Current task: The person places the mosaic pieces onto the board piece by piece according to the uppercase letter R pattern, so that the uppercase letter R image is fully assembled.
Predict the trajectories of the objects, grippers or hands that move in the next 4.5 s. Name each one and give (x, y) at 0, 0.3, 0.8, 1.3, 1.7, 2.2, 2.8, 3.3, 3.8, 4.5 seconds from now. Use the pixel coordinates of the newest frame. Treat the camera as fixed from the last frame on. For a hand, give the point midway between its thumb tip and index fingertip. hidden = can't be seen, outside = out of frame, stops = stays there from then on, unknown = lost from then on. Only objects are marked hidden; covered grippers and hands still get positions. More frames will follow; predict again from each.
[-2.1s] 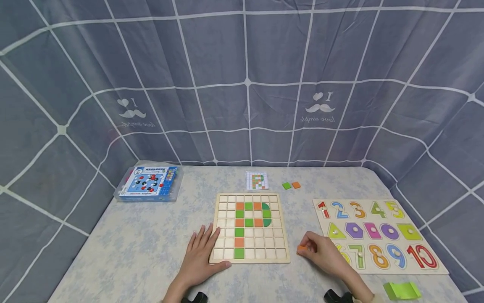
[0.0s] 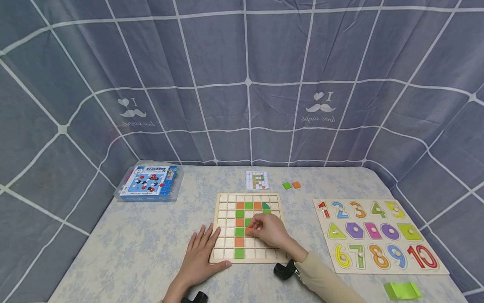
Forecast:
right hand: (246, 232) (247, 231) (247, 232) (258, 216) (276, 190) (283, 183) (284, 185) (284, 186) (283, 186) (281, 189)

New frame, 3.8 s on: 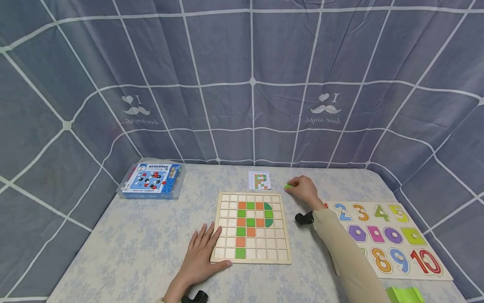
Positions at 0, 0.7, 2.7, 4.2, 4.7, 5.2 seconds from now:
green square mosaic tile: (289, 187) (288, 189) (262, 236) (260, 242) stops
right hand: (285, 187) (283, 190) (260, 237) (258, 242) (258, 242) (271, 208)

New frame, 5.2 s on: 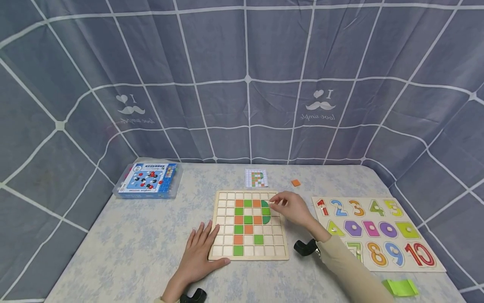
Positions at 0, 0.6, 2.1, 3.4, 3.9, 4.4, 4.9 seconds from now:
orange square mosaic tile: (296, 183) (296, 183) (296, 182) (292, 185) (277, 204) (272, 240) (270, 248)
right hand: (268, 205) (289, 182) (294, 183) (291, 184) (276, 204) (270, 239) (267, 249)

